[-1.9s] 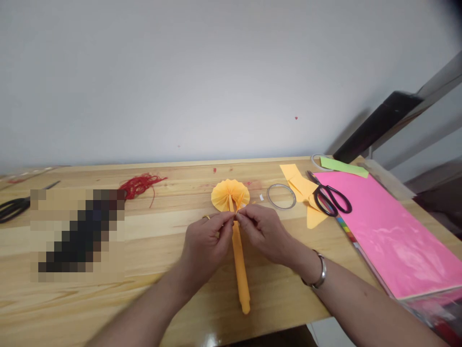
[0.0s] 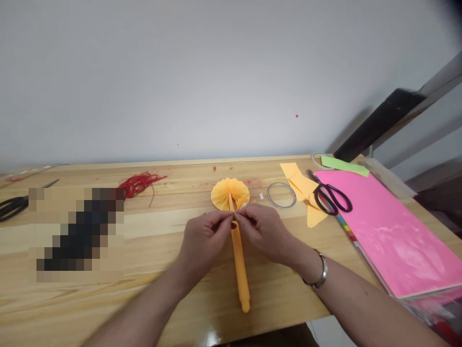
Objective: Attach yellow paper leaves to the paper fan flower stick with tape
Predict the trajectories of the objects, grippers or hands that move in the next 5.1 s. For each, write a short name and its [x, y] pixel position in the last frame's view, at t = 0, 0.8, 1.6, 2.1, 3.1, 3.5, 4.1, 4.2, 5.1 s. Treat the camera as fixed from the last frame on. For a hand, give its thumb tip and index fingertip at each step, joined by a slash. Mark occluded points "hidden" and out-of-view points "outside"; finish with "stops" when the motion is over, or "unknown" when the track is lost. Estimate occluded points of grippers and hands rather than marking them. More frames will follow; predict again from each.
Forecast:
yellow paper leaf: [235, 216] [235, 216] [234, 217] [236, 217] [233, 198] [233, 197] [238, 196] [239, 197] [239, 229]
small white tape backing scrap: hidden hidden hidden hidden hidden [262, 197] [243, 220] [243, 220] hidden
left hand: [232, 218]/[240, 213] [232, 219]/[242, 217] [233, 218]/[241, 219] [235, 217]/[240, 219] [223, 206]/[227, 210] [222, 203]/[226, 208] [225, 205]/[230, 207] [227, 207]/[231, 208] [239, 222]/[238, 219]
right hand: [239, 217]/[242, 228] [240, 218]/[246, 230] [241, 219]/[247, 231] [242, 220]/[251, 231] [266, 199]/[270, 209] [274, 201]/[264, 198] [251, 191]/[250, 205] [252, 190]/[251, 204] [242, 212]/[245, 221]

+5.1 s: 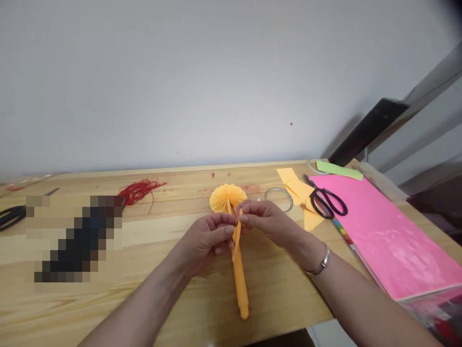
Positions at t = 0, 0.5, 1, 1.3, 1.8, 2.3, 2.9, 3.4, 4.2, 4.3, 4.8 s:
yellow paper fan flower on stick: [236, 247] [236, 247] [235, 243] [236, 240] [236, 221] [234, 222] stops
yellow paper leaf: [237, 234] [234, 231] [218, 222] [218, 222] [212, 209] [207, 205] stops
left hand: [237, 227]/[236, 225] [237, 230]/[232, 221] [224, 213]/[217, 210] [225, 213]/[219, 212] [217, 209]/[215, 211] [215, 205]/[211, 208] [217, 205]/[212, 208] stops
right hand: [240, 218]/[243, 227] [239, 215]/[239, 220] [230, 238]/[248, 246] [234, 231]/[243, 241] [235, 220]/[239, 225] [232, 221]/[237, 225] [232, 223]/[236, 225] stops

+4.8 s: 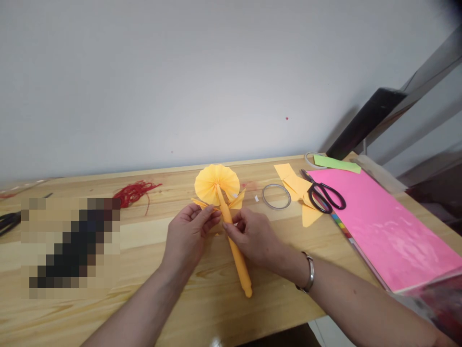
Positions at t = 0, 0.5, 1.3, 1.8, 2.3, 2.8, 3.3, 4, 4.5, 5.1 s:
left hand: [214, 206]/[210, 209] [215, 207]/[211, 209] [219, 209]/[215, 206] [216, 207]/[215, 206] [217, 208]/[214, 207] [218, 209]/[216, 207] stops

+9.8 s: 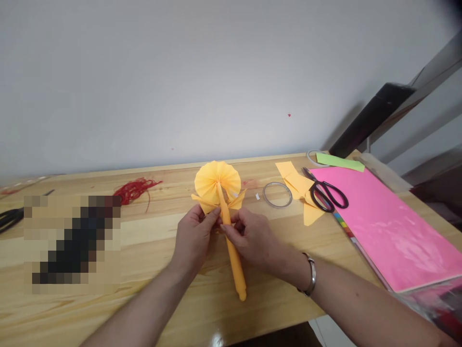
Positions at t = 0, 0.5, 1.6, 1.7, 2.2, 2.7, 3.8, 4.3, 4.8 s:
yellow paper fan flower on stick: [227, 222] [227, 218] [229, 225] [233, 229] [240, 238] [244, 235] [234, 228] [200, 200] [197, 200]
yellow paper leaf: [206, 204] [207, 202] [213, 202] [219, 204] [224, 210] [221, 212] [212, 203] [176, 190] [175, 190]
left hand: [221, 207]/[220, 206] [223, 207]/[227, 212] [227, 212]/[226, 209] [231, 215]/[229, 212] [239, 222]/[235, 214] [232, 221]/[232, 222] [223, 209]/[223, 203] [189, 197]/[185, 197] [189, 198]/[183, 196]
right hand: [226, 226]/[229, 226] [227, 224]/[227, 223] [236, 211]/[237, 208] [240, 208]/[238, 202] [237, 214]/[232, 214] [236, 215]/[229, 216] [247, 201]/[241, 196] [243, 219]/[241, 220] [236, 242]/[223, 232]

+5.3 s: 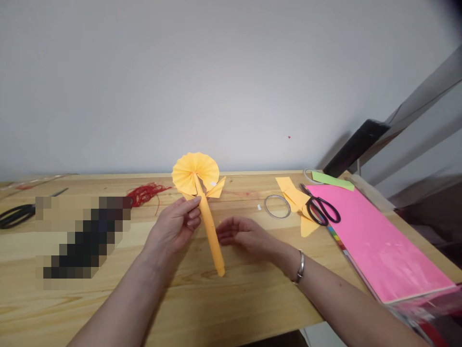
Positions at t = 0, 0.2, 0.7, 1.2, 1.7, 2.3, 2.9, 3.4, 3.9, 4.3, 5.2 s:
yellow paper fan flower on stick: [205, 208] [204, 208] [204, 209] [214, 221] [227, 237] [231, 245] stops
yellow paper leaf: [188, 196] [187, 195] [189, 197] [199, 203] [213, 213] hidden hidden hidden [217, 211] [217, 211] hidden
thin roll of tape: [277, 205] [277, 205] [274, 205] [259, 204] [261, 195] [237, 200] [238, 211] [237, 212] [236, 222] [236, 230] [249, 210]
left hand: [203, 200]/[192, 205] [202, 200]/[191, 204] [203, 200]/[194, 204] [214, 206]/[203, 210] [229, 219]/[216, 207] [225, 210]/[229, 210] [221, 213]/[223, 212] [220, 213]/[222, 212] [225, 219]/[232, 219] [230, 222]/[238, 224] [235, 224]/[233, 218]
right hand: [229, 237]/[222, 227] [243, 214]/[235, 197] [259, 197]/[251, 192] [266, 183]/[260, 176] [260, 202]/[262, 209] [244, 215]/[242, 220] [247, 218]/[247, 200] [250, 215]/[247, 205] [251, 217]/[248, 209] [252, 218]/[252, 192] [243, 226]/[243, 225]

